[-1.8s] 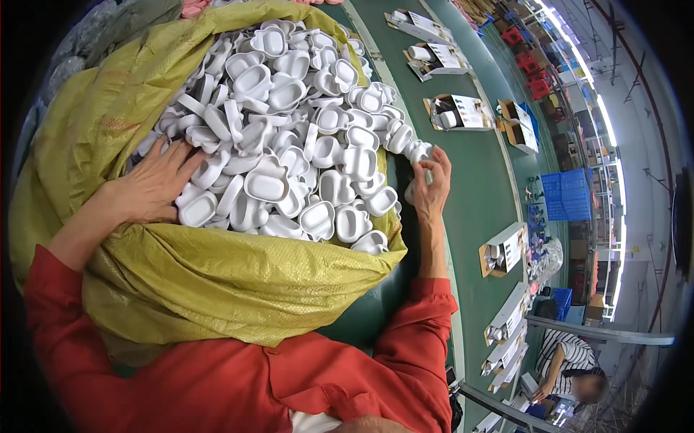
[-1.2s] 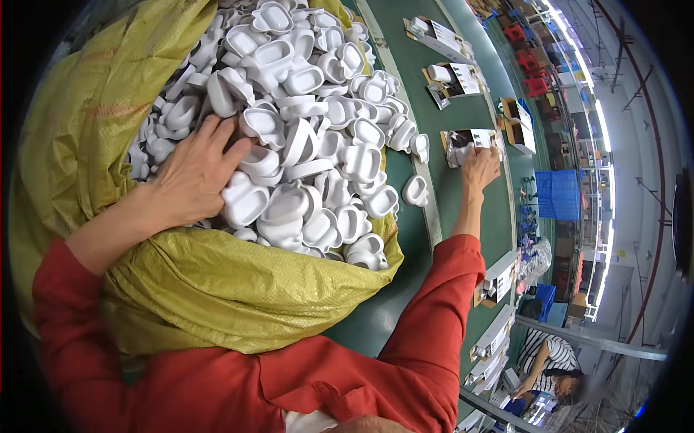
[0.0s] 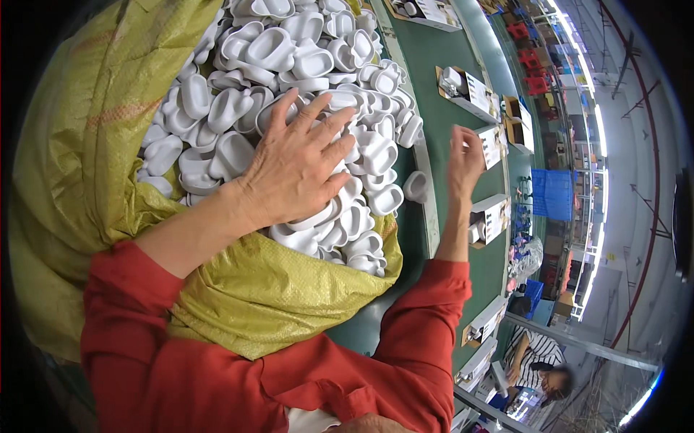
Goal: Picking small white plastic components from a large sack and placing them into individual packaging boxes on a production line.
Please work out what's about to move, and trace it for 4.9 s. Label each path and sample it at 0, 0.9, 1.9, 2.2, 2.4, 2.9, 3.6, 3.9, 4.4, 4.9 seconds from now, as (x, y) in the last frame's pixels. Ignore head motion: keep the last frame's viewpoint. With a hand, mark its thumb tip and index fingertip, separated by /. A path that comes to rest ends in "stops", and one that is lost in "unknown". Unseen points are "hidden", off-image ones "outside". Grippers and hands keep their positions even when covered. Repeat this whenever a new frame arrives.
white plastic component: (410, 131) (437, 145) (459, 125) (460, 143) (464, 162) (464, 162) hidden hidden hidden hidden
white plastic component: (415, 186) (415, 186) (415, 186) (415, 186) (415, 186) (417, 182) (463, 137) hidden hidden hidden
white plastic component: hidden (401, 132) (401, 132) (401, 132) (401, 132) (401, 132) (401, 132) (437, 115) (477, 141) hidden
left hand: (337, 176)/(348, 140) (325, 160)/(333, 123) (332, 158)/(330, 115) (330, 159)/(328, 115) (329, 158)/(330, 112) (329, 164)/(332, 118) (329, 174)/(339, 129) (331, 175)/(342, 131) (330, 174)/(339, 128) (339, 181)/(344, 135)
right hand: (453, 132)/(456, 134) (434, 155)/(439, 155) (458, 129)/(464, 132) (460, 148)/(466, 153) (468, 165)/(473, 170) (408, 192)/(415, 188) (423, 143)/(430, 134) (439, 131)/(444, 129) (475, 141)/(482, 145) (399, 137)/(393, 92)

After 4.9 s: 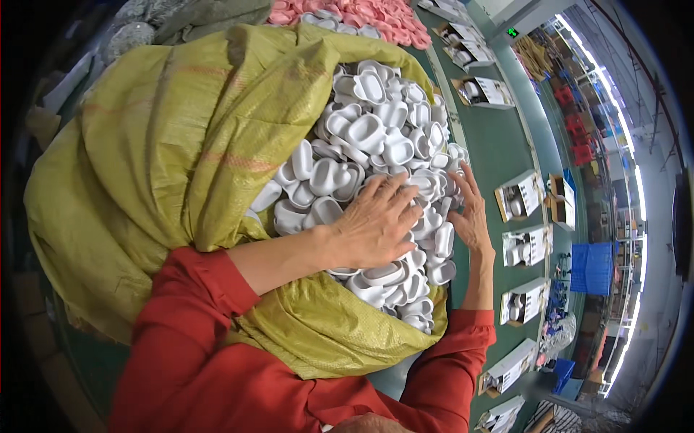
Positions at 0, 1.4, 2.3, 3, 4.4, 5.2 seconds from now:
white plastic component: hidden (465, 240) (461, 239) (503, 204) hidden hidden
white plastic component: hidden (455, 169) (455, 169) (455, 169) (484, 164) hidden
right hand: (454, 212)/(451, 173) (481, 300)/(487, 295) (467, 247)/(474, 240) (513, 194)/(521, 191) (496, 167)/(501, 168) (431, 149)/(434, 136)

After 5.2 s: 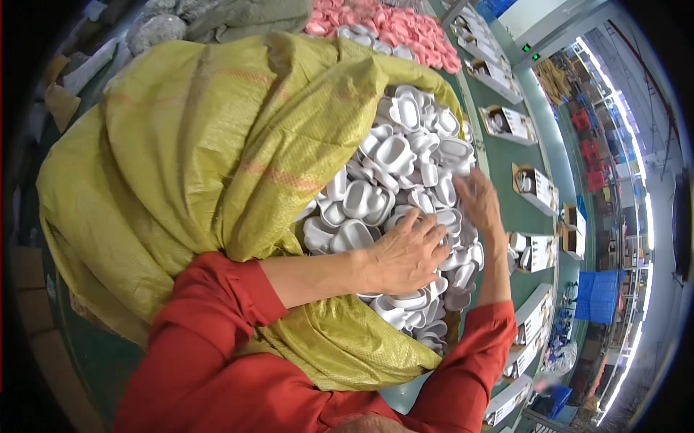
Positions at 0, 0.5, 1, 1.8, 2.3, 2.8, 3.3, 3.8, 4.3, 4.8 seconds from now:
white plastic component: hidden (489, 248) (529, 244) (527, 285) (524, 319) (524, 319) hidden hidden hidden hidden
white plastic component: hidden hidden (481, 291) (481, 291) (497, 276) (498, 314) (516, 325) hidden hidden hidden
white plastic component: hidden hidden hidden hidden (492, 285) (492, 285) (492, 285) (509, 300) (514, 304) (508, 340)
white plastic component: hidden hidden hidden hidden hidden (484, 273) (484, 273) (484, 273) (484, 273) (521, 282)
right hand: (458, 185)/(461, 172) (483, 245)/(488, 246) (525, 250)/(529, 253) (521, 280)/(526, 279) (486, 285)/(492, 282) (490, 315)/(497, 314) (514, 317)/(518, 320) (499, 297)/(504, 298) (512, 295)/(524, 295) (511, 280)/(520, 277)

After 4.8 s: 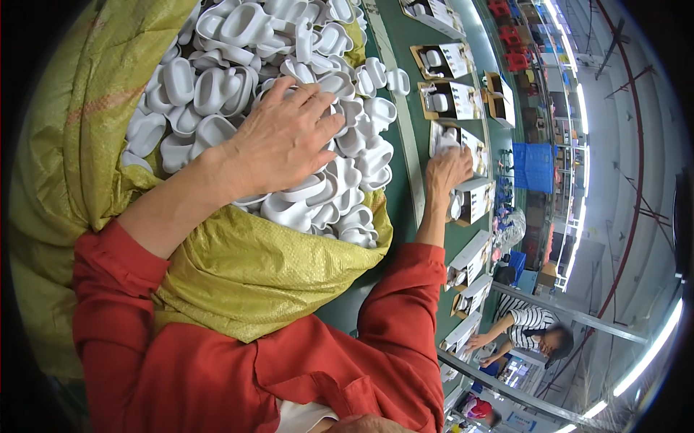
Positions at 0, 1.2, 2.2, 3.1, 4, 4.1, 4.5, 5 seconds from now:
white plastic component: (398, 81) (440, 121) hidden hidden hidden hidden hidden hidden
white plastic component: (380, 113) (380, 113) (454, 131) hidden hidden hidden hidden hidden
white plastic component: (375, 73) (375, 73) (375, 73) (430, 91) hidden hidden hidden hidden
white plastic component: hidden (358, 78) (358, 78) (358, 78) (428, 105) (427, 114) (443, 143) hidden
white plastic component: hidden hidden hidden hidden hidden hidden (370, 158) (436, 116)
left hand: (320, 152)/(333, 117) (318, 152)/(331, 118) (321, 153)/(335, 120) (323, 150)/(334, 119) (321, 146)/(332, 118) (321, 146)/(332, 118) (332, 128)/(339, 103) (311, 144)/(329, 119)
right hand: (434, 144)/(444, 139) (430, 129)/(439, 132) (459, 129)/(470, 129) (436, 91)/(446, 90) (422, 110)/(433, 105) (415, 120)/(423, 113) (351, 163)/(366, 147) (426, 124)/(431, 127)

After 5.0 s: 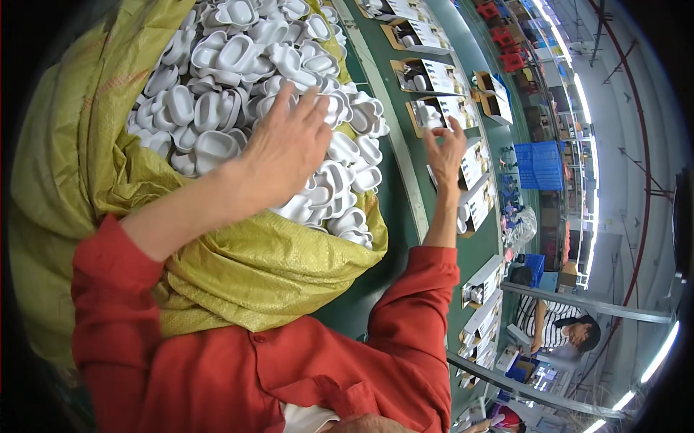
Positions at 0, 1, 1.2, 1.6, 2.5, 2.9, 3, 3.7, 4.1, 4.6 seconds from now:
white plastic component: hidden (431, 134) (440, 144) hidden hidden hidden hidden hidden hidden hidden
white plastic component: hidden (370, 174) (370, 174) (406, 147) (446, 154) (447, 170) (447, 170) hidden hidden hidden
white plastic component: hidden hidden hidden hidden (369, 121) (369, 121) (375, 121) (450, 177) hidden hidden
white plastic component: hidden hidden hidden hidden hidden hidden hidden (367, 96) (379, 99) (384, 132)
left hand: (308, 153)/(323, 129) (319, 162)/(337, 135) (301, 141)/(318, 121) (287, 127)/(300, 106) (299, 130)/(304, 105) stops
right hand: (424, 131)/(429, 133) (429, 138)/(432, 138) (438, 144)/(446, 139) (401, 164)/(409, 159) (446, 158)/(449, 154) (380, 125)/(392, 120) (384, 122)/(391, 120) (460, 183)/(463, 180) (386, 112)/(395, 108) (385, 135)/(397, 123)

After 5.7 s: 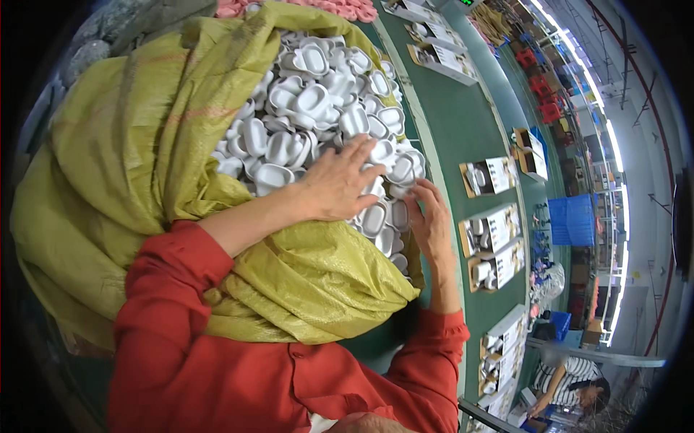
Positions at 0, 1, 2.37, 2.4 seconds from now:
left hand: (374, 198)/(381, 164) (349, 231)/(378, 195) (273, 167)/(292, 129) (274, 172)/(291, 130)
right hand: (412, 202)/(414, 190) (408, 216)/(409, 203) (471, 281)/(481, 280) (464, 270)/(475, 267)

